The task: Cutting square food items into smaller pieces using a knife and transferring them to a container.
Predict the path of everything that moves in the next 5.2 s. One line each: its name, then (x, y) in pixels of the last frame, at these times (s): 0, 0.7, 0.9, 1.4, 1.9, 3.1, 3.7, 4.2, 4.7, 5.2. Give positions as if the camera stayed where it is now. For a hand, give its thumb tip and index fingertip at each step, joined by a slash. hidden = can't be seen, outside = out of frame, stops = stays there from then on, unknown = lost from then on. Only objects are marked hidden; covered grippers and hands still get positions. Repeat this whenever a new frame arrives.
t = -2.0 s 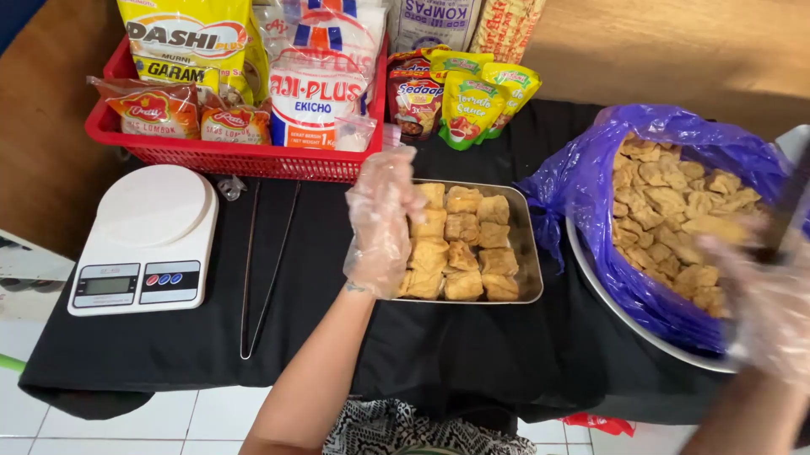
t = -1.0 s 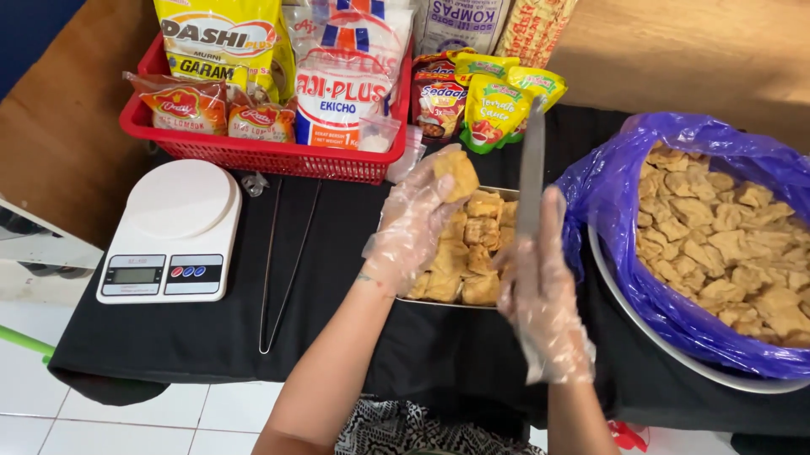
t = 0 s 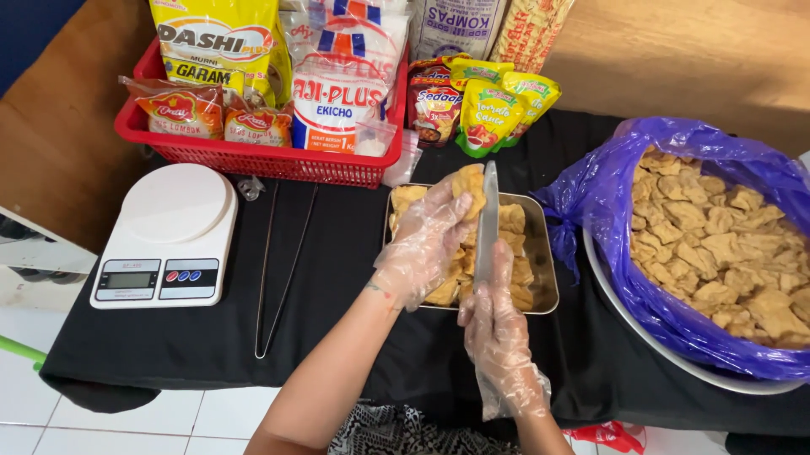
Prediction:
kitchen knife with black handle: (486, 257) (478, 238) (473, 250) (478, 226) (476, 251) (506, 267) (494, 262) (503, 271) (539, 195) (516, 173)
fried tofu cube: (467, 190) (468, 194) (469, 193) (475, 205) (475, 210) (460, 197) (437, 179) (452, 196) (471, 209) (479, 205)
left hand: (469, 195)/(478, 171) (480, 191)/(473, 177) (454, 187)/(453, 173) (486, 196)/(479, 165) (478, 200)/(471, 172) (441, 189)/(451, 163) (417, 179)/(420, 155) (432, 182)/(451, 162) (452, 198)/(465, 166) (443, 192)/(461, 165)
right hand: (482, 294)/(510, 249) (477, 271)/(496, 222) (472, 280)/(488, 237) (475, 265)/(496, 209) (471, 286)/(483, 234) (506, 296)/(513, 250) (495, 303)/(498, 258) (514, 283)/(504, 252) (502, 215)/(511, 192) (463, 211)/(489, 183)

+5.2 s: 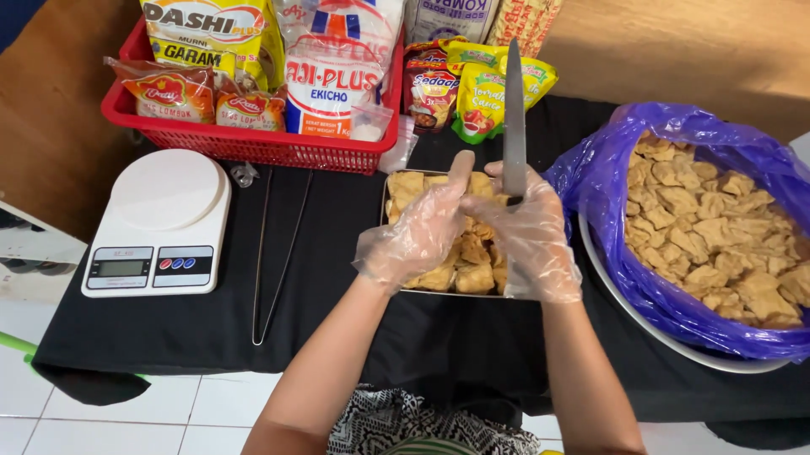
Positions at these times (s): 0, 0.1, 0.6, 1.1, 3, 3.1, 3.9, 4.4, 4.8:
kitchen knife with black handle: (515, 158) (528, 152) (517, 163) (527, 181) hidden hidden (557, 147) (531, 145) (499, 221)
fried tofu cube: (478, 190) (487, 188) (516, 190) (515, 204) stops
fried tofu cube: hidden hidden hidden hidden hidden hidden (466, 175) (448, 174) (443, 171)
left hand: (442, 177)/(460, 150) (431, 169)/(455, 140) (367, 143)/(391, 128) (369, 144)/(397, 132) (381, 155)/(388, 183) (392, 154)/(401, 190) (483, 190)/(469, 162) (444, 175)/(428, 151) (433, 169)/(435, 144)
right hand: (462, 197)/(488, 168) (476, 192)/(498, 170) (513, 207)/(512, 188) (516, 197)/(521, 188) unknown

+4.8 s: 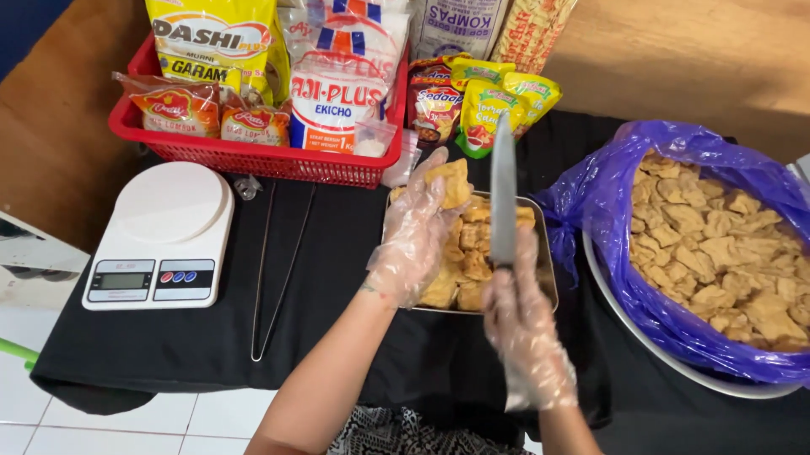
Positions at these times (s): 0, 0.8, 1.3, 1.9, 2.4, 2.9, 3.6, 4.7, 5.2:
kitchen knife with black handle: (504, 234) (487, 278) (526, 235) (486, 266) (497, 239) (485, 260) (486, 234) (507, 259) (527, 259)
fried tofu cube: (448, 183) (465, 193) (495, 227) (482, 217) (494, 211) (483, 209) (482, 198) (479, 190) (481, 188)
left hand: (439, 182)/(441, 156) (465, 196)/(468, 164) (500, 228)/(510, 199) (487, 212)/(492, 185) (483, 207)/(499, 194) (473, 203)/(486, 191) (491, 211)/(481, 169) (455, 187)/(458, 192) (460, 187)/(471, 186)
right hand: (487, 289)/(503, 243) (478, 328)/(508, 279) (509, 282)/(525, 255) (476, 312)/(509, 264) (489, 279)/(517, 229) (472, 313)/(500, 265) (478, 286)/(496, 237) (512, 299)/(527, 251) (529, 300)/(550, 251)

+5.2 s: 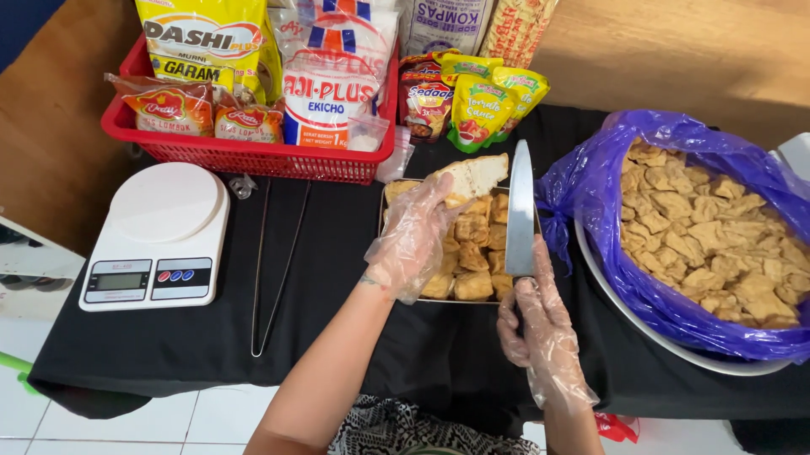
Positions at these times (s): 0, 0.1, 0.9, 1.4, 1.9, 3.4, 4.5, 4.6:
kitchen knife with black handle: (519, 246) (525, 249) (487, 257) (551, 199) (553, 188) (722, 126) (599, 147) (558, 153)
fried tofu cube: (472, 177) (471, 177) (453, 177) (509, 234) stops
left hand: (452, 176)/(462, 176) (452, 177)/(464, 175) (455, 180)/(455, 175) (505, 251)/(509, 210) (413, 160)/(424, 151) (413, 174)/(404, 205) (479, 203)/(494, 181) (484, 207)/(498, 182)
right hand: (522, 285)/(541, 238) (525, 288)/(544, 240) (490, 301)/(512, 249) (508, 250)/(532, 218) (518, 233)/(529, 217) (660, 184)/(686, 173) (546, 219)/(546, 191) (516, 223)/(522, 194)

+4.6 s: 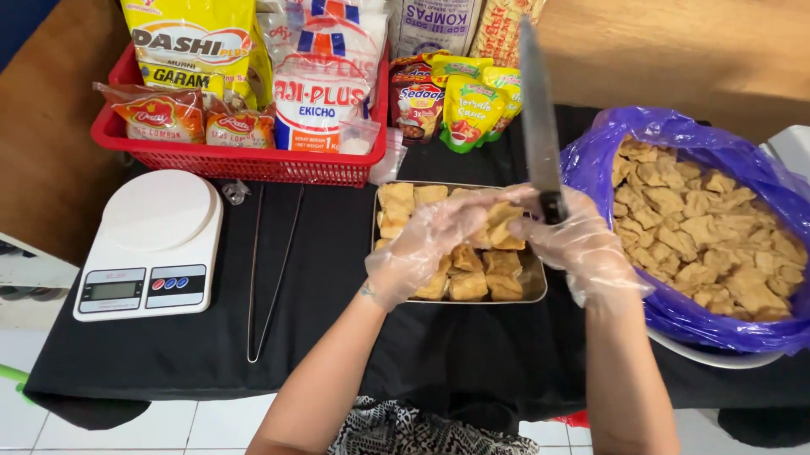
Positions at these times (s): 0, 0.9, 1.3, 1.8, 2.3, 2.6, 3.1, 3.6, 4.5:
kitchen knife with black handle: (544, 152) (466, 247) (470, 247) (476, 205) (463, 243) (472, 222) (455, 223) (473, 224) (491, 211)
fried tofu cube: (501, 225) (436, 175) (446, 185) (461, 201) (456, 189) (463, 192) (453, 198) (464, 200) (468, 205)
left hand: (471, 207)/(486, 182) (429, 177)/(432, 147) (446, 189)/(453, 158) (472, 202)/(470, 186) (450, 187)/(467, 179) (458, 197)/(467, 188) (454, 187)/(451, 158) (465, 221)/(469, 174) (457, 205)/(449, 189)
right hand: (504, 223)/(510, 194) (464, 292)/(482, 243) (465, 294)/(487, 248) (461, 249)/(488, 197) (459, 286)/(481, 237) (468, 264)/(487, 213) (451, 270)/(466, 218) (467, 260)/(492, 208) (476, 250)/(504, 213)

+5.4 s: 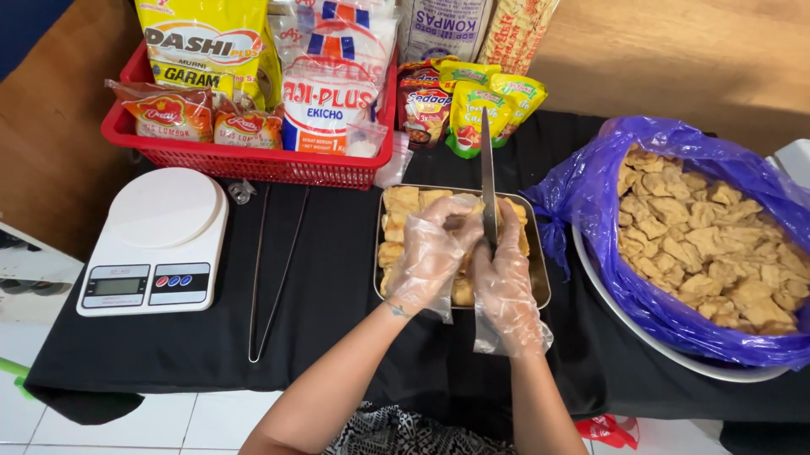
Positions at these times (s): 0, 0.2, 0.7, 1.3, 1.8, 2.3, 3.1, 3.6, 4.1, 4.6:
kitchen knife with black handle: (489, 209) (503, 208) (513, 212) (518, 216) (516, 214) (512, 203) (548, 205) (501, 252) (490, 235) (520, 234)
fried tofu cube: (470, 211) (477, 212) (479, 213) (481, 213) (481, 213) (473, 203) (512, 210) (483, 287) (473, 285) (476, 288)
left hand: (485, 220)/(472, 207) (469, 210)/(457, 196) (478, 205)/(467, 198) (475, 202)/(465, 198) (471, 199)/(466, 196) (466, 195)/(462, 191) (472, 196)/(481, 196) (395, 169)/(410, 179) (394, 171)/(403, 177) (401, 171)/(407, 178)
right hand: (474, 242)/(496, 196) (481, 238)/(503, 210) (493, 237)/(519, 205) (501, 237)/(518, 206) (499, 240)/(512, 207) (492, 234)/(489, 211) (498, 218)/(519, 211) (488, 286)/(502, 271) (474, 284)/(489, 264) (501, 269)/(514, 255)

